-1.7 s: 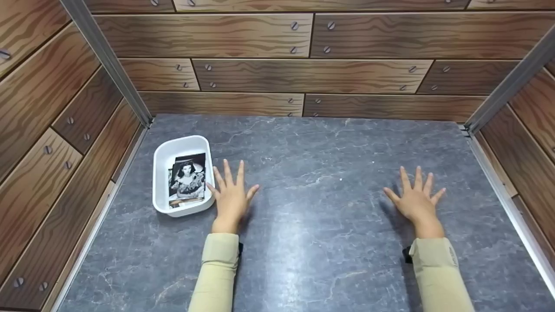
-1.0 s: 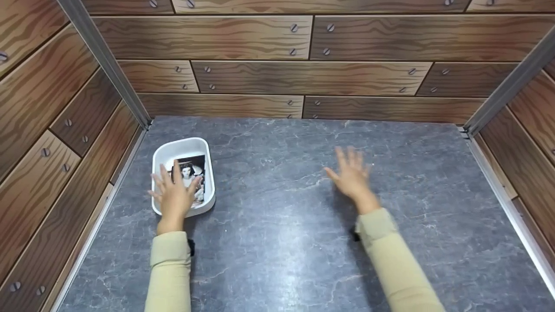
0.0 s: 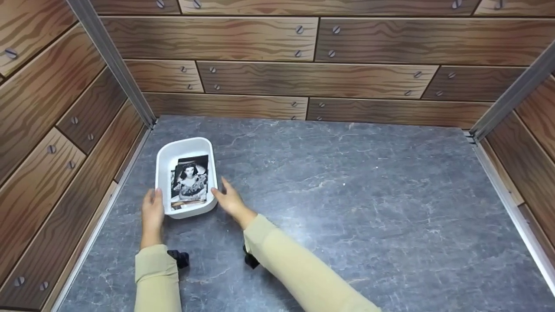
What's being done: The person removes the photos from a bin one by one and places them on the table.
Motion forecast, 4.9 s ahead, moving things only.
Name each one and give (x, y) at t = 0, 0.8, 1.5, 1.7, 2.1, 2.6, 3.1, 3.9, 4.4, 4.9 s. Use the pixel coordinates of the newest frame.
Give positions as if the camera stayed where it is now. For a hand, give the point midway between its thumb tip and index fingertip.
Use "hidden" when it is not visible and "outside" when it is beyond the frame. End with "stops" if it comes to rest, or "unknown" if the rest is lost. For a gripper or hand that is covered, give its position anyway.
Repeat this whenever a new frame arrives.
white plastic bin: (186, 178) (195, 177) (255, 175) (272, 177) (291, 183) stops
black-and-white photo of a woman: (189, 182) (198, 182) (254, 178) (270, 181) (287, 186) (287, 186) (286, 186) (280, 188) (283, 186) (286, 168)
left hand: (164, 193) (177, 198) (239, 192) (255, 195) (271, 199) stops
right hand: (227, 186) (232, 190) (292, 192) (309, 195) (329, 201) (307, 171) (304, 178) (302, 182) (302, 180) (307, 165)

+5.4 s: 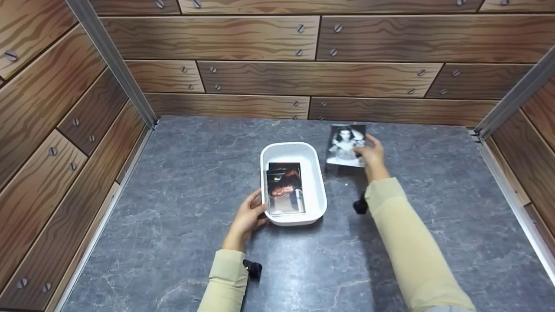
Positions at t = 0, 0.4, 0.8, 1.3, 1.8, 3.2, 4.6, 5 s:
black-and-white photo of a woman: (346, 146) (350, 162) (345, 159) stops
right hand: (365, 147) (369, 163) (363, 164) (361, 160) (358, 144) (300, 186) stops

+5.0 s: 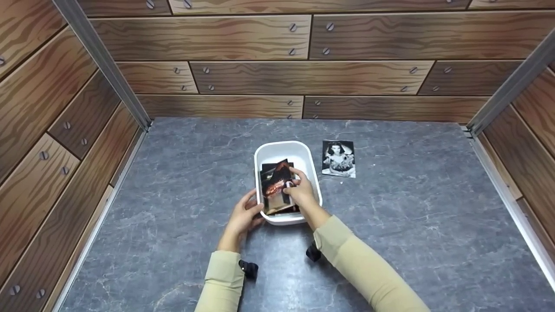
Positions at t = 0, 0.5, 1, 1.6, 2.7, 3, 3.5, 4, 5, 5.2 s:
dark photo with red-orange scene: (277, 186) (292, 159) (343, 134) (379, 153) (376, 161) stops
right hand: (295, 184) (313, 160) (362, 139) (396, 157) (396, 167) (397, 157) (364, 138) (317, 156) (299, 187) (298, 189)

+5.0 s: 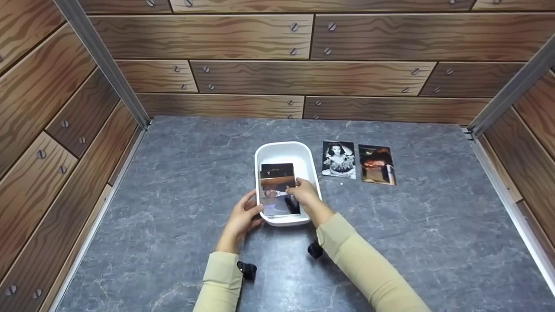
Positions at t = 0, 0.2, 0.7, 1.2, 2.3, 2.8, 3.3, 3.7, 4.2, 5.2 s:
color photo of a man in a suit: (279, 193) (279, 193) (279, 194) (279, 193) (281, 188) (281, 181) (337, 143) (389, 143) (421, 170) (415, 173)
right hand: (299, 188) (298, 189) (298, 188) (297, 188) (299, 184) (302, 177) (358, 145) (405, 147) (435, 174) (437, 177)

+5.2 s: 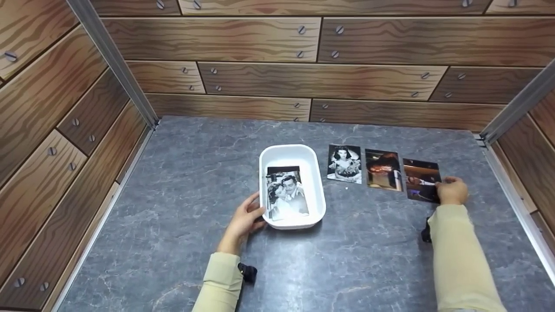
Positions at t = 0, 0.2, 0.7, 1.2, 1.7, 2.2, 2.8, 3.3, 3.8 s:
right hand: (446, 184) (449, 181) (428, 153) (360, 153) (307, 182) (300, 193) stops

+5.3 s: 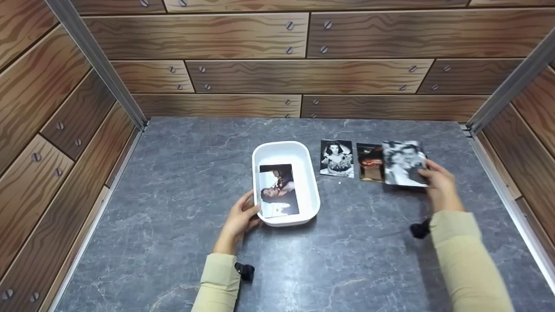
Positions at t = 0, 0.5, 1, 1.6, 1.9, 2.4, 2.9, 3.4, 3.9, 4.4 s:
black-and-white photo of a couple: (405, 164) (435, 181) (466, 199) stops

